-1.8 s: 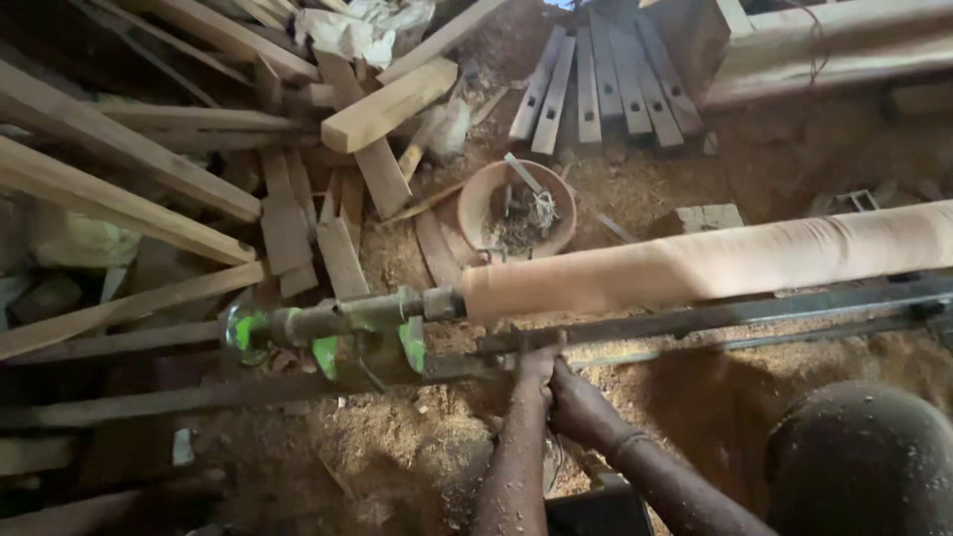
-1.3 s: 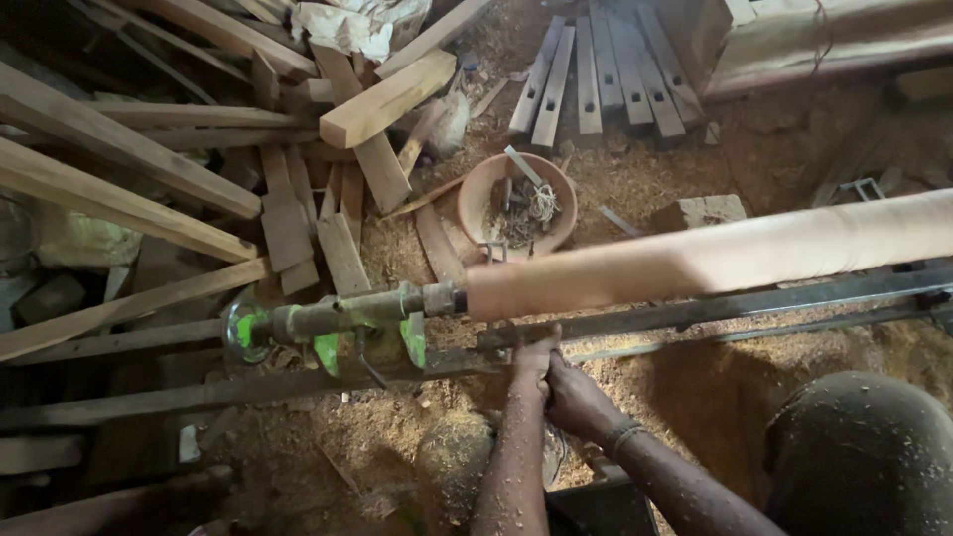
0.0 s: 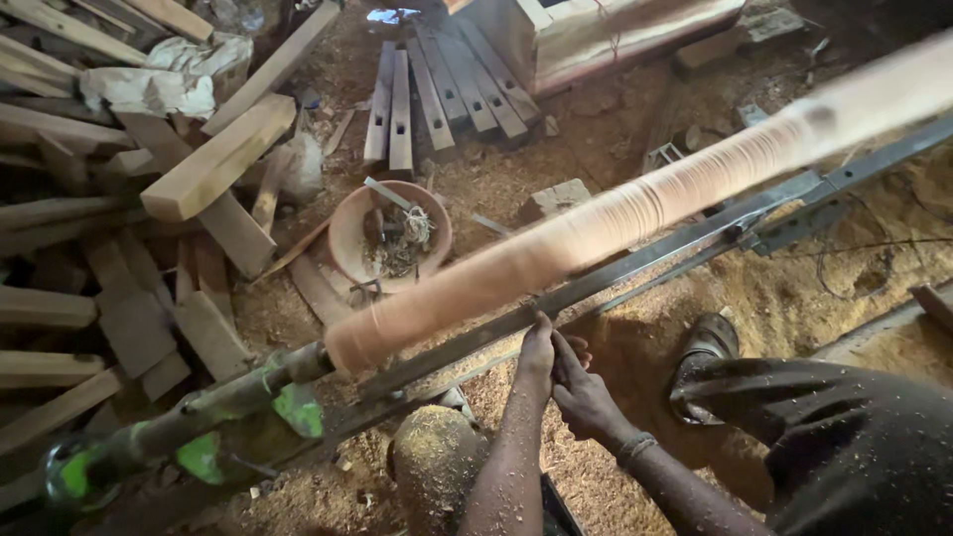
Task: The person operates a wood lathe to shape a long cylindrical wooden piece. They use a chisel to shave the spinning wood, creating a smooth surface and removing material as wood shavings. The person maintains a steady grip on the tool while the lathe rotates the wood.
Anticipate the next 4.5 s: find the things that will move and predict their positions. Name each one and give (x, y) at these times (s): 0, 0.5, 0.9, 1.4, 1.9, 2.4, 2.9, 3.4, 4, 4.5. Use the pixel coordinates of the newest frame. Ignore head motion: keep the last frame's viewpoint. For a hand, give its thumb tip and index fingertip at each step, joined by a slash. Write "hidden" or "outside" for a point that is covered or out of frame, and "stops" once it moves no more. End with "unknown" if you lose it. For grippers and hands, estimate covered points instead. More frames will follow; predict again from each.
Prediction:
metal woodturning chisel: (551, 354) (547, 351) (538, 356) (556, 342) (568, 340) (575, 342) (579, 336) (581, 337) stops
left hand: (536, 314)/(573, 341) (536, 314)/(553, 340) (531, 309)/(547, 337) (545, 303)/(556, 336) (562, 300)/(579, 337) (568, 298)/(579, 320) (573, 297)/(590, 333) (580, 295)/(592, 335) (582, 300)/(594, 331) (585, 296)/(605, 322)
right hand: (557, 383)/(561, 331) (548, 380)/(559, 324) (536, 384)/(554, 329) (540, 374)/(555, 344) (563, 369)/(578, 319) (560, 372)/(582, 319) (564, 365)/(587, 313) (570, 366)/(589, 317) stops

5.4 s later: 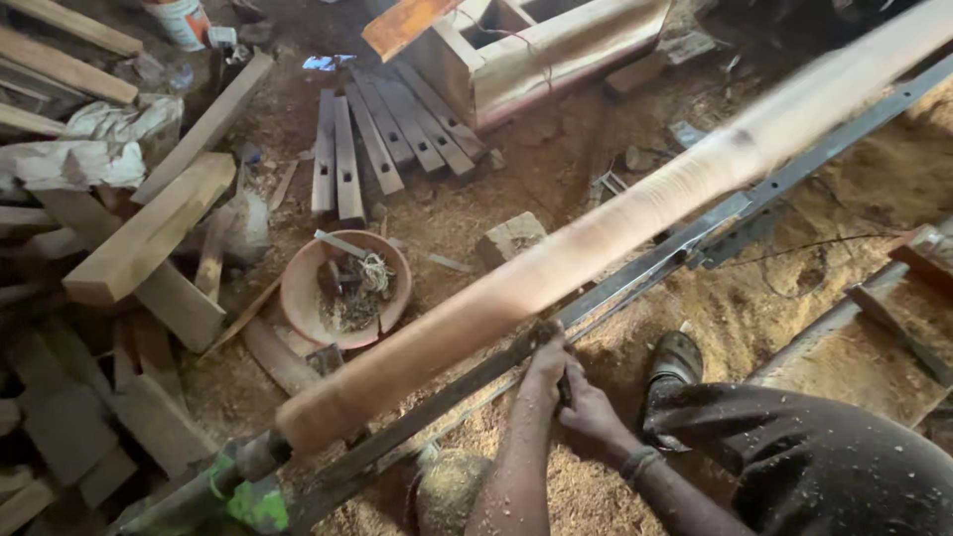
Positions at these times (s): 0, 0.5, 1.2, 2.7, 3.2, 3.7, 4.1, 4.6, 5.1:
metal woodturning chisel: (563, 369) (571, 364) (577, 353) (591, 357) (600, 356) (603, 357) (607, 355) (609, 349) (611, 347)
left hand: (559, 317)/(573, 344) (564, 319)/(578, 347) (572, 314)/(579, 341) (591, 308)/(602, 323) (598, 308)/(608, 337) (603, 305)/(612, 344) (607, 304)/(614, 340) (610, 303)/(618, 336) (615, 304)/(619, 339)
right hand: (553, 397)/(566, 342) (558, 403)/(570, 352) (572, 397)/(586, 338) (581, 386)/(594, 334) (589, 384)/(598, 329) (590, 385)/(607, 328) (593, 378)/(609, 326) (590, 378)/(611, 324) (600, 374)/(614, 317)

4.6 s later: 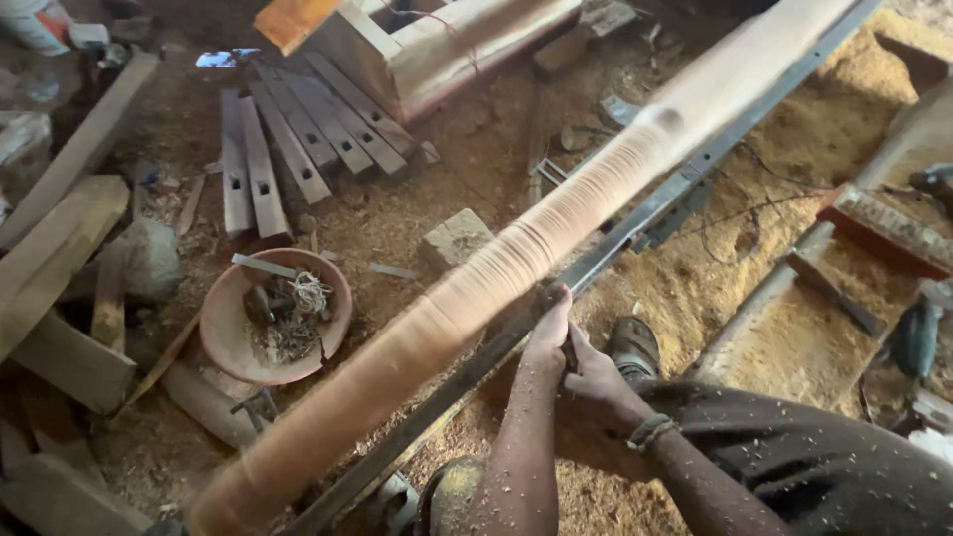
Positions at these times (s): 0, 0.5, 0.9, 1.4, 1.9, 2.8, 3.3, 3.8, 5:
metal woodturning chisel: (567, 339) (569, 337) (573, 330) (579, 329) (584, 334) (557, 368) (502, 391) (507, 382) (526, 363)
left hand: (564, 290)/(575, 322) (569, 290)/(577, 325) (570, 287)/(584, 316) (577, 284)/(596, 325) (582, 281)/(598, 320) (554, 316)/(562, 343) (478, 347)/(506, 363) (484, 337)/(516, 365) (512, 317)/(537, 343)
right hand: (550, 376)/(565, 316) (559, 371)/(568, 310) (564, 367)/(574, 310) (566, 364)/(580, 306) (564, 360)/(580, 306) (541, 414)/(548, 347) (499, 431)/(501, 368) (500, 419)/(504, 354) (508, 412)/(526, 344)

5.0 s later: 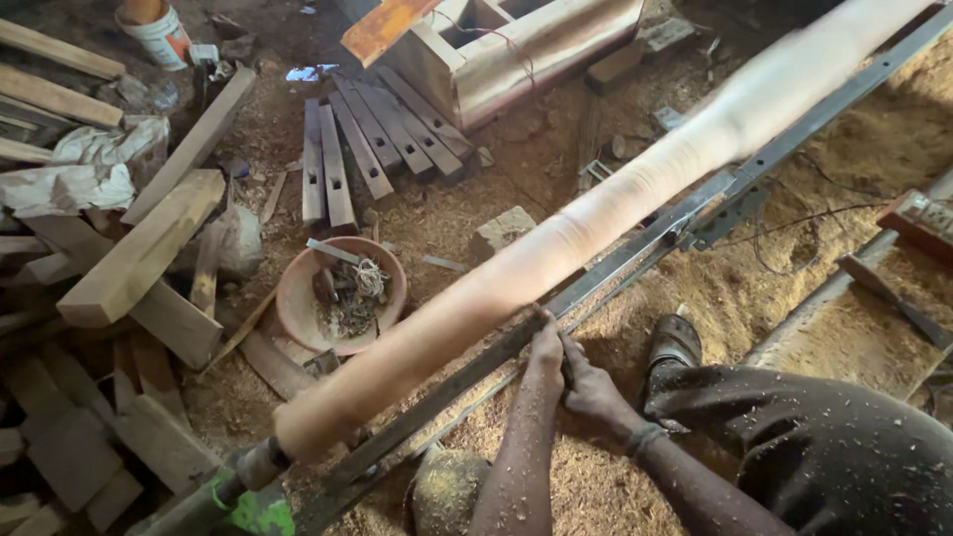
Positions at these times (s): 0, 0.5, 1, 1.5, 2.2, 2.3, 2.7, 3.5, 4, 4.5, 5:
metal woodturning chisel: (560, 351) (567, 347) (567, 346) (573, 341) (575, 344) (575, 344) (578, 337) (534, 378) (531, 382) (536, 381) (541, 370)
left hand: (547, 311)/(571, 337) (554, 309)/(576, 334) (560, 306)/(581, 332) (563, 304)/(583, 330) (565, 301)/(585, 328) (566, 302)/(586, 328) (569, 303)/(589, 329) (515, 331)/(540, 358) (513, 340)/(541, 367) (523, 335)/(545, 358) (523, 328)/(552, 361)
right hand: (541, 388)/(561, 329) (554, 381)/(566, 322) (553, 379)/(567, 319) (560, 376)/(573, 314) (561, 379)/(577, 319) (563, 377)/(576, 317) (561, 372)/(575, 316) (530, 408)/(533, 343) (532, 415)/(531, 349) (535, 410)/(535, 346) (538, 399)/(543, 336)

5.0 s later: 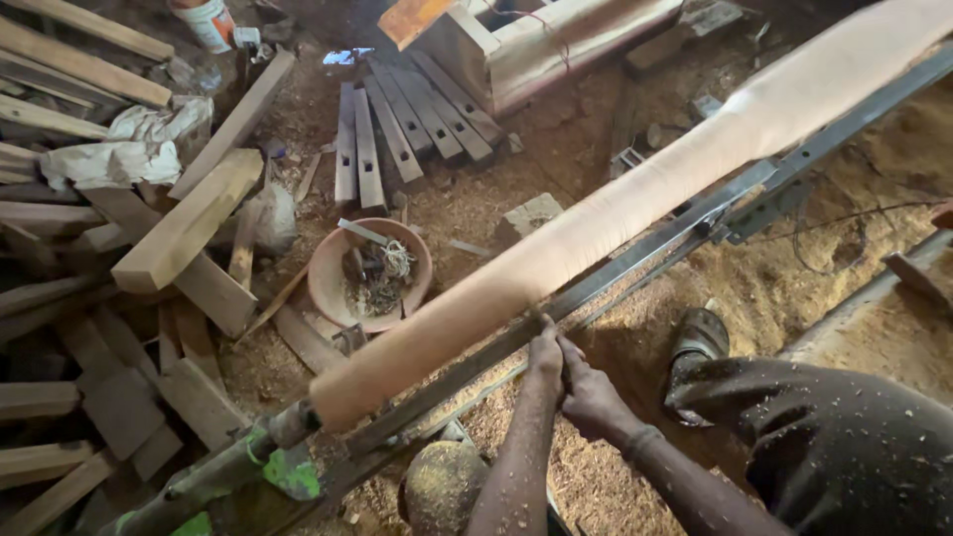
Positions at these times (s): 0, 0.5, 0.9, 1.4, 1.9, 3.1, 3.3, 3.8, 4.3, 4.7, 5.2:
metal woodturning chisel: (558, 357) (565, 354) (568, 343) (572, 340) (581, 344) (592, 335) (592, 334) (595, 329) (601, 332) (605, 327) (610, 336)
left hand: (543, 315)/(569, 349) (550, 312)/(574, 334) (555, 307)/(575, 325) (560, 305)/(579, 328) (566, 299)/(591, 328) (576, 296)/(598, 327) (577, 294)/(599, 326) (588, 290)/(607, 322) (595, 290)/(612, 316) (594, 290)/(615, 316) (601, 288)/(623, 322)
right hand: (552, 384)/(562, 323) (557, 386)/(567, 324) (565, 382)/(574, 318) (556, 379)/(577, 318) (561, 374)/(583, 305) (568, 372)/(586, 307) (570, 368)/(591, 308) (573, 358)/(593, 302) (583, 363)/(597, 304) (592, 362)/(605, 306) (599, 363)/(607, 300)

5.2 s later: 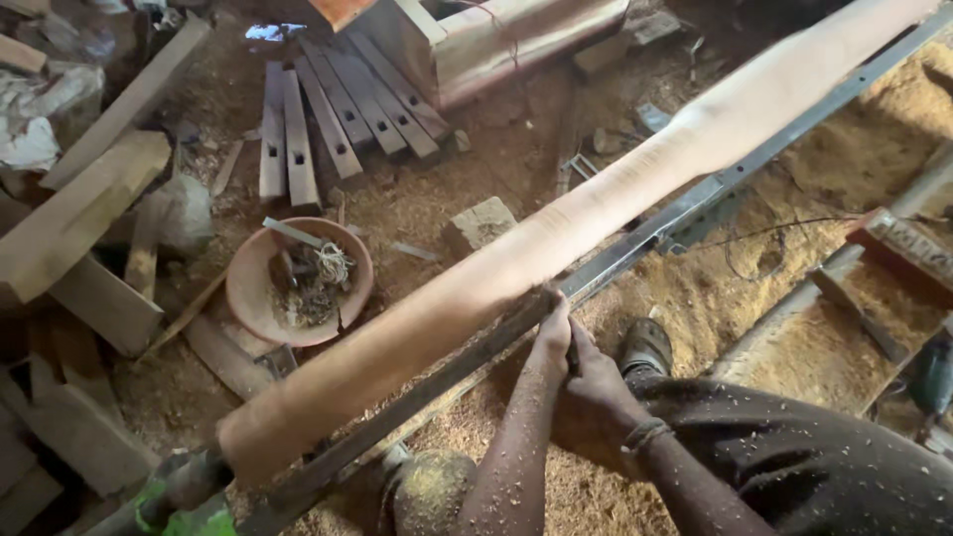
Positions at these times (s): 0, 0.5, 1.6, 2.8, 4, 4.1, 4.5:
metal woodturning chisel: (570, 339) (573, 333) (576, 321) (593, 326) (602, 321) (598, 325) (605, 316)
left hand: (559, 289)/(582, 323) (561, 286)/(583, 324) (568, 278)/(589, 316) (577, 279)/(603, 318) (588, 277)/(611, 316) stops
right hand: (562, 369)/(568, 304) (554, 368)/(570, 304) (571, 358)/(581, 294) (580, 355)/(595, 294) (592, 351)/(606, 294) (592, 355)/(605, 293) (592, 349)/(609, 286)

